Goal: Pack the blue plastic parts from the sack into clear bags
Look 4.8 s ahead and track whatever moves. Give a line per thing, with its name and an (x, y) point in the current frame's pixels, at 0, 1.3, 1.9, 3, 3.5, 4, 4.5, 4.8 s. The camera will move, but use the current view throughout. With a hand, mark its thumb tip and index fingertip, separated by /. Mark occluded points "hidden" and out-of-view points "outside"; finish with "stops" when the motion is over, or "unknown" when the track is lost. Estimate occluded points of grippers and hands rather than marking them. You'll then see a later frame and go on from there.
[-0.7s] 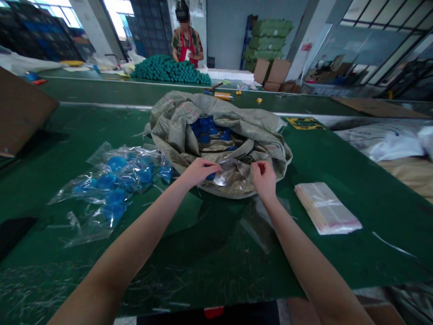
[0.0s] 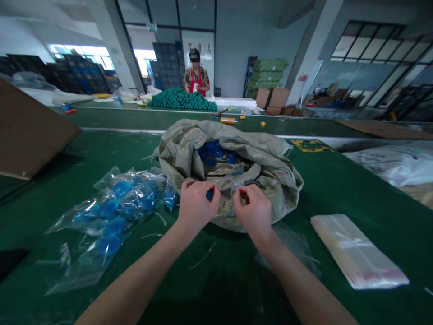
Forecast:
round blue plastic part: (210, 194) (218, 198) (208, 190) (231, 196) (240, 195) (244, 194) stops
clear plastic bag: (227, 193) (216, 205) (210, 189) (224, 197) (227, 195) stops
left hand: (217, 187)/(217, 192) (214, 182)/(215, 188) (205, 174)/(206, 181) (219, 192)/(218, 196) (220, 196)/(216, 200) (221, 196)/(220, 200) (221, 196)/(219, 201) (216, 190)/(216, 194)
right hand: (238, 191)/(236, 195) (209, 210)/(208, 212) (198, 276)/(189, 279) (227, 205)/(232, 192) (226, 194)/(233, 193) (232, 194)/(236, 191) (229, 193)/(235, 192) (234, 194)/(237, 191)

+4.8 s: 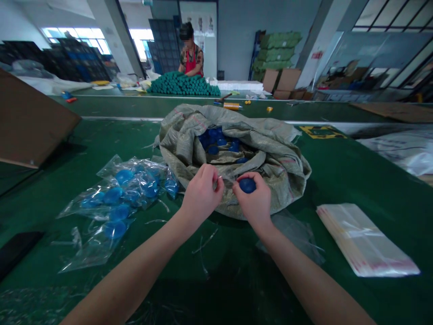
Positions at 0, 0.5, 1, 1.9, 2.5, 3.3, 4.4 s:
round blue plastic part: (247, 185) (249, 189) (238, 188) (235, 183) (227, 184) (226, 183) (230, 180)
clear plastic bag: (229, 182) (231, 182) (230, 186) (228, 185) (225, 186) (225, 183) (225, 175)
left hand: (218, 179)/(217, 183) (218, 184)/(219, 187) (223, 181)/(223, 179) (226, 175)/(225, 178) (224, 170)/(221, 179) (226, 171)/(219, 182) (231, 174)/(225, 184)
right hand: (236, 183)/(240, 181) (239, 186)/(241, 182) (237, 189)/(233, 180) (233, 186)/(232, 175) (229, 192)/(225, 174) (229, 190)/(223, 184) (231, 181)/(237, 178)

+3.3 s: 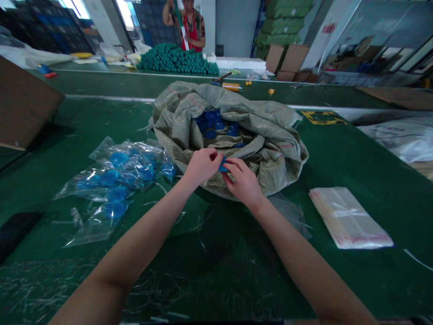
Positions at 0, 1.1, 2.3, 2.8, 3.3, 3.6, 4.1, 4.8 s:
round blue plastic part: (223, 166) (228, 163) (227, 164) (226, 173) (226, 171) (227, 166) (225, 155) (223, 163)
clear plastic bag: (222, 166) (222, 157) (227, 169) (226, 176) (226, 174) (227, 170) (225, 157) (224, 160)
left hand: (223, 153)/(216, 165) (229, 156)/(223, 166) (224, 153)/(220, 167) (227, 161)/(222, 172) (223, 166)/(219, 167) (219, 165)/(219, 163) (215, 143)/(217, 143) (220, 148)/(219, 147)
right hand: (226, 173)/(220, 166) (229, 163)/(235, 161) (227, 166)/(231, 161) (228, 166)/(226, 163) (232, 163)/(227, 174) (235, 160)/(230, 171) (235, 152)/(238, 158) (232, 156)/(235, 150)

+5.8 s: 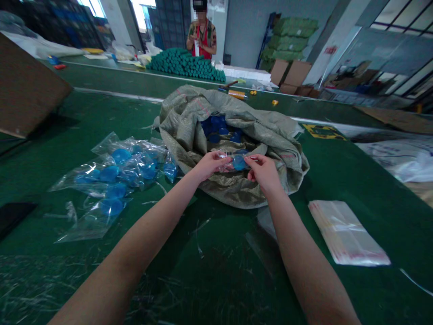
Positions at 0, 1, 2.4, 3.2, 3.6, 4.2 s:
left hand: (232, 158)/(227, 159) (234, 165)/(229, 159) (235, 165)/(232, 158) (234, 163)/(228, 154) (236, 168)/(231, 155) (224, 154)/(229, 156)
right hand: (244, 157)/(246, 161) (251, 164)/(247, 160) (242, 170)/(240, 158) (245, 162)/(241, 167) (244, 162)/(240, 163) (244, 166)/(244, 164)

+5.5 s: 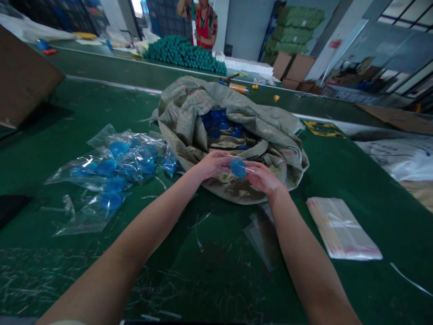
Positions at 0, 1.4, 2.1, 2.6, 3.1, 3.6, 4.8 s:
round blue plastic part: (238, 167) (240, 154) (230, 165) (226, 160) (227, 157) (228, 165) (228, 165)
clear plastic bag: (235, 167) (237, 151) (235, 164) (231, 157) (230, 155) (230, 163) (231, 161)
left hand: (235, 158)/(232, 159) (236, 156)/(234, 153) (236, 161)/(236, 158) (227, 151)/(225, 153) (225, 147)/(222, 148) (227, 152)/(227, 153) (224, 147)/(225, 149)
right hand: (245, 169)/(240, 164) (243, 158)/(243, 154) (234, 167)/(234, 161) (244, 147)/(240, 150) (242, 151)/(242, 152) (238, 157)/(243, 156) (243, 157)/(244, 157)

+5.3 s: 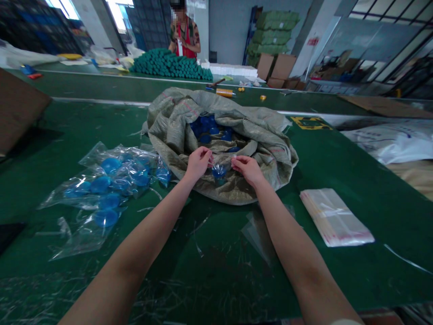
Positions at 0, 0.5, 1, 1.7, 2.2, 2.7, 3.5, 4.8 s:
round blue plastic part: (219, 172) (223, 177) stops
clear plastic bag: (221, 170) (225, 174) stops
left hand: (213, 151)/(212, 155) (232, 161)/(233, 162) (233, 160)/(232, 162) (232, 162)/(229, 161) (229, 160)/(226, 161) (232, 162)/(230, 161) (230, 160)/(228, 161) (226, 158)/(226, 159)

